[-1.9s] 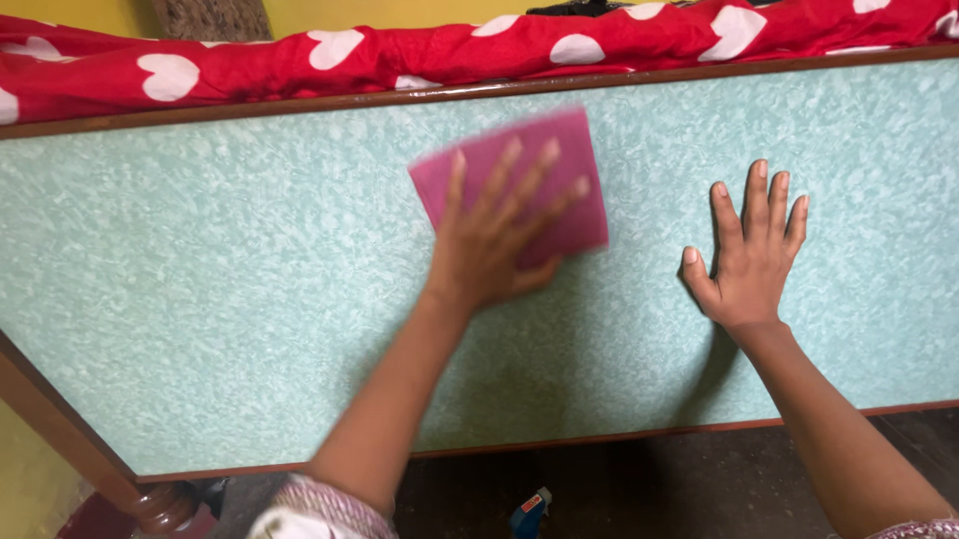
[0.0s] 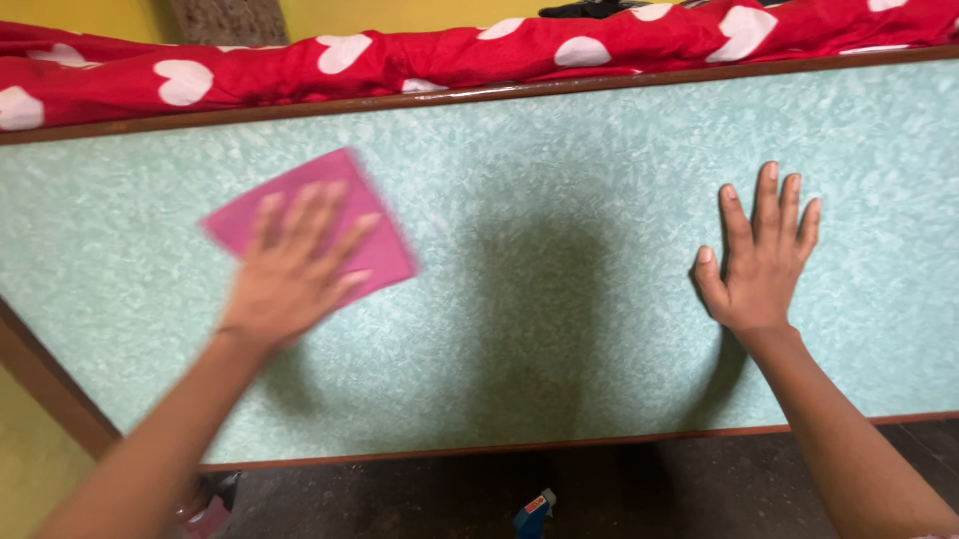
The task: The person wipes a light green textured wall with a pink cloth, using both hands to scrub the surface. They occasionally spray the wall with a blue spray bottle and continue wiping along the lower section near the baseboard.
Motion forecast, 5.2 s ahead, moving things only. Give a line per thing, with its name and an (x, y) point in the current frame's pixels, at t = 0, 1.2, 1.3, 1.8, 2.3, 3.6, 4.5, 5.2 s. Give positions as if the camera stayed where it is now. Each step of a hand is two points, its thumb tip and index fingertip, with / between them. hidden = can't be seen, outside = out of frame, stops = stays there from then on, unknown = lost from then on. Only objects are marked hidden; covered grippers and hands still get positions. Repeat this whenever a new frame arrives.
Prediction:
pink cloth: (312, 229) (312, 254) (448, 230) (507, 285) (329, 326) (525, 354) (375, 394) (497, 421)
left hand: (378, 273)/(378, 200) (356, 313)/(381, 251) (474, 299)/(502, 233) (517, 343)/(551, 282) (370, 373)/(385, 320) (549, 414)/(578, 352) (395, 442)/(421, 391) (489, 464)/(533, 437)

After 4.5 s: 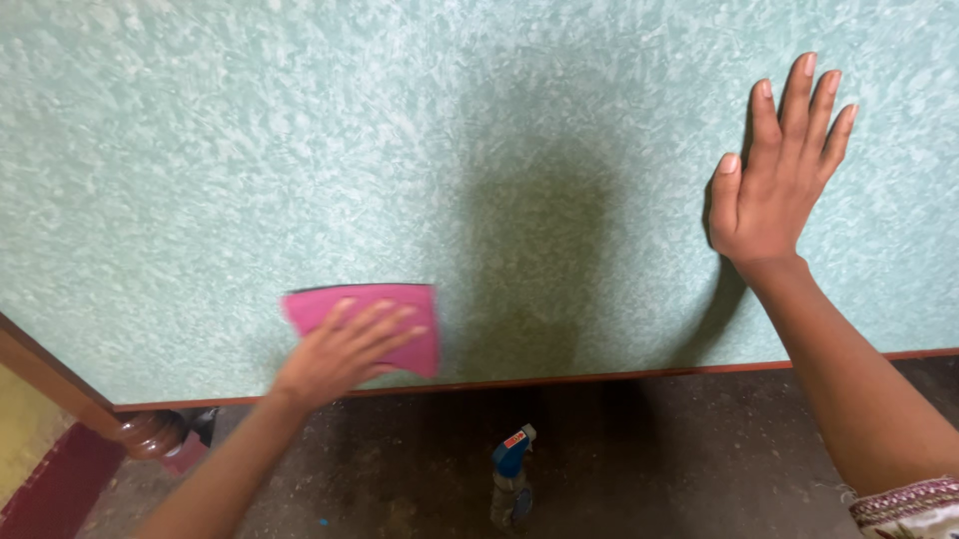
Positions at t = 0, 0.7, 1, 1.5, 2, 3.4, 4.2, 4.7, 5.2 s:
pink cloth: (369, 326) (499, 352) (350, 364) (535, 333) (477, 196) (601, 198) (877, 133) (697, 107) (628, 111)
left hand: (393, 375)/(417, 323) (491, 394)/(537, 367) (356, 411)/(400, 376) (553, 376)/(591, 337) (521, 262)/(560, 190) (589, 232)/(592, 138) (489, 252)/(422, 130) (487, 282)/(416, 128) (487, 284)/(416, 133)
right hand: (734, 148)/(765, 76) (742, 147)/(773, 72) (744, 145)/(774, 73) (741, 146)/(772, 73) (752, 147)/(784, 72) (693, 188)/(708, 116) (798, 152)/(867, 60) (611, 128)/(626, 43) (561, 155)/(566, 69)

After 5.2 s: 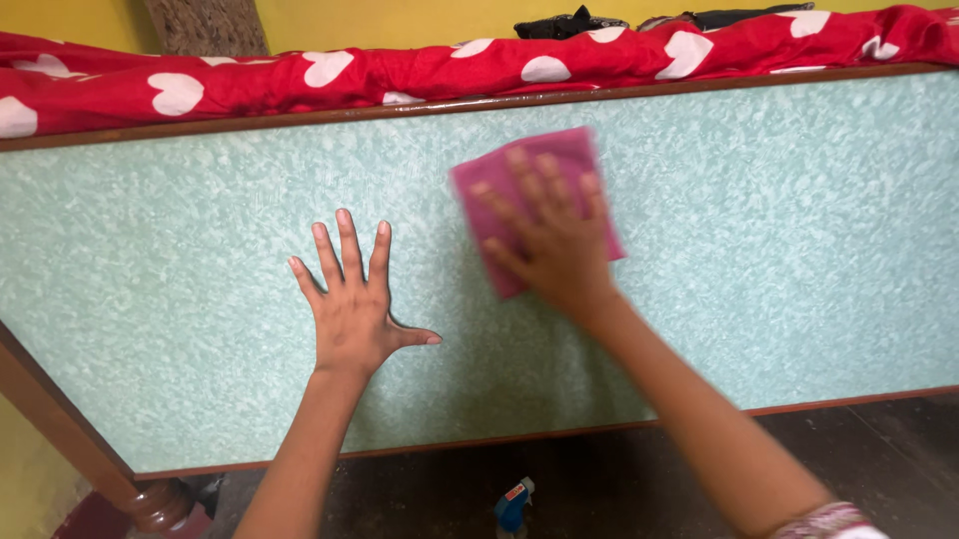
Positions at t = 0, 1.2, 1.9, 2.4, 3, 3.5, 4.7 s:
pink cloth: (536, 210) (653, 174) (475, 258) (682, 210) (558, 250) (569, 281) (434, 398)
left hand: (438, 347)/(378, 225) (435, 350)/(378, 228) (437, 351)/(380, 228) (436, 352)/(376, 229) (374, 394)/(366, 314) (351, 430)/(338, 333) (331, 438)/(326, 337)
right hand: (490, 241)/(487, 181) (596, 194)/(616, 132) (448, 306)/(415, 262) (612, 248)/(638, 176) (531, 321)/(511, 264) (529, 347)/(517, 292) (437, 452)/(392, 436)

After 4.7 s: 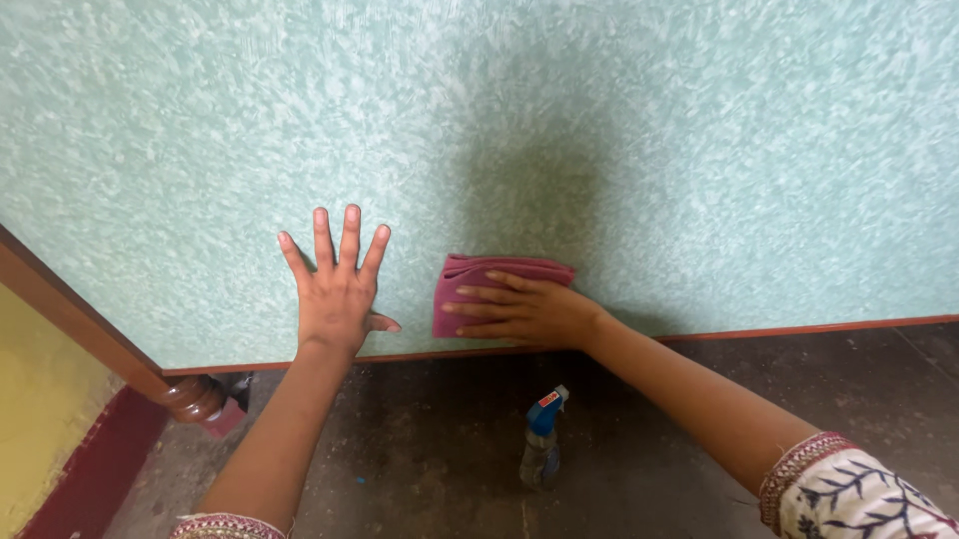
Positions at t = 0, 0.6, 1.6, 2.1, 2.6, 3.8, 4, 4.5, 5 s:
pink cloth: (501, 295) (696, 304) (633, 320) (617, 328) (490, 335) (467, 336) (518, 323) (689, 321) (445, 339)
right hand: (504, 349)/(458, 331) (703, 352)/(646, 337) (644, 343)/(594, 342) (620, 368)/(574, 347) (499, 361)/(453, 360) (477, 360)/(447, 365) (532, 347)/(494, 351) (701, 356)/(648, 343) (452, 364)/(410, 354)

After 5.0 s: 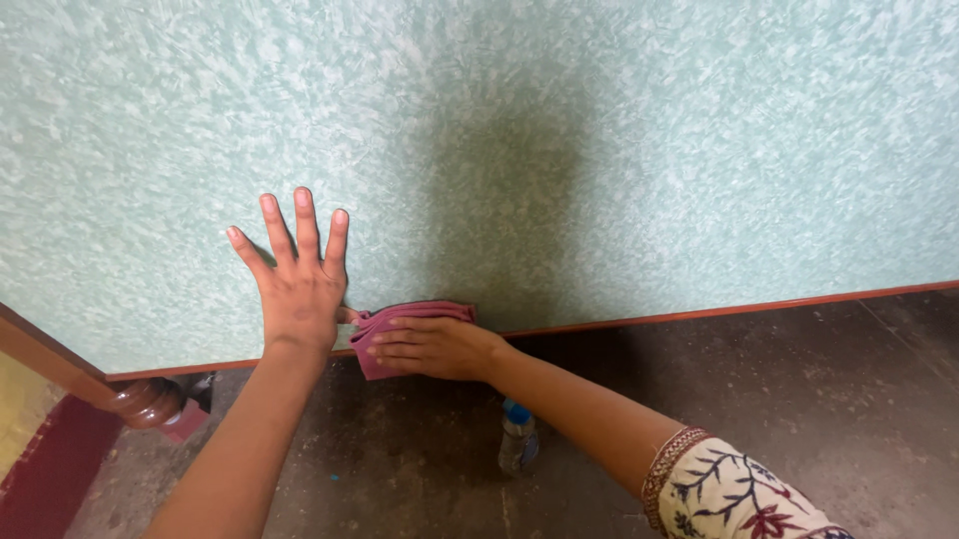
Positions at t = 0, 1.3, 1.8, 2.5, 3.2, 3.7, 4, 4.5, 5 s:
pink cloth: (411, 337) (601, 312) (565, 311) (502, 227) (492, 181) (496, 189) (495, 186) (498, 217) (488, 263)
left hand: (354, 315)/(340, 207) (362, 324)/(339, 213) (355, 328)/(339, 216) (361, 330)/(345, 226) (362, 272)/(303, 211) (373, 268)/(285, 219) (395, 278)/(292, 216) (372, 275)/(353, 160) (399, 288)/(349, 171)
right hand: (420, 363)/(374, 356) (618, 330)/(564, 335) (573, 343)/(518, 330) (528, 252)/(453, 253) (510, 212)/(454, 201) (514, 221)/(458, 206) (512, 227)/(462, 223) (511, 267)/(459, 245) (505, 313)/(460, 300)

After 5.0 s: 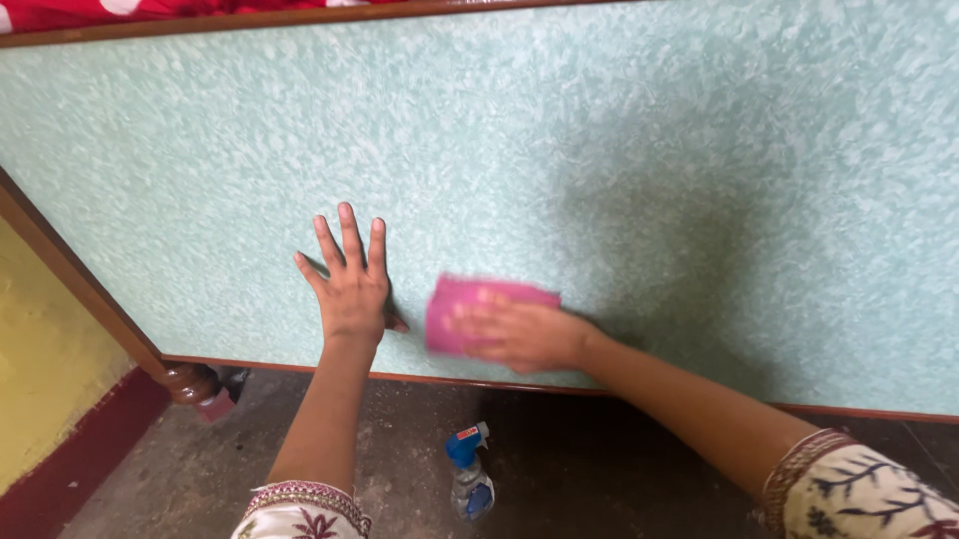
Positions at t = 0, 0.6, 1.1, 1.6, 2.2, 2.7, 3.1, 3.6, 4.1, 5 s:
pink cloth: (490, 319) (491, 269) (502, 114) (566, 213) (553, 350) (513, 401) (483, 346) (584, 158) (665, 141) (862, 146)
clear spray bottle with blue top: (470, 473) (470, 473) (470, 473) (470, 473) (470, 473) (438, 464) (419, 434) (447, 293) (556, 277) (809, 293)
left hand: (405, 327)/(375, 221) (412, 330)/(384, 220) (411, 332)/(383, 224) (410, 334)/(382, 226) (438, 377)/(399, 326) (454, 447)/(451, 435) (416, 381)/(406, 399) (416, 187)/(420, 207) (469, 174)/(469, 183) (629, 187)/(618, 205)
right hand: (498, 370)/(456, 349) (485, 303)/(444, 283) (478, 198)/(449, 135) (559, 260)/(522, 240) (559, 392)/(527, 374) (523, 429)/(487, 419) (498, 360)/(458, 353) (603, 157)/(574, 108) (683, 113)/(655, 53) (879, 125)/(864, 56)

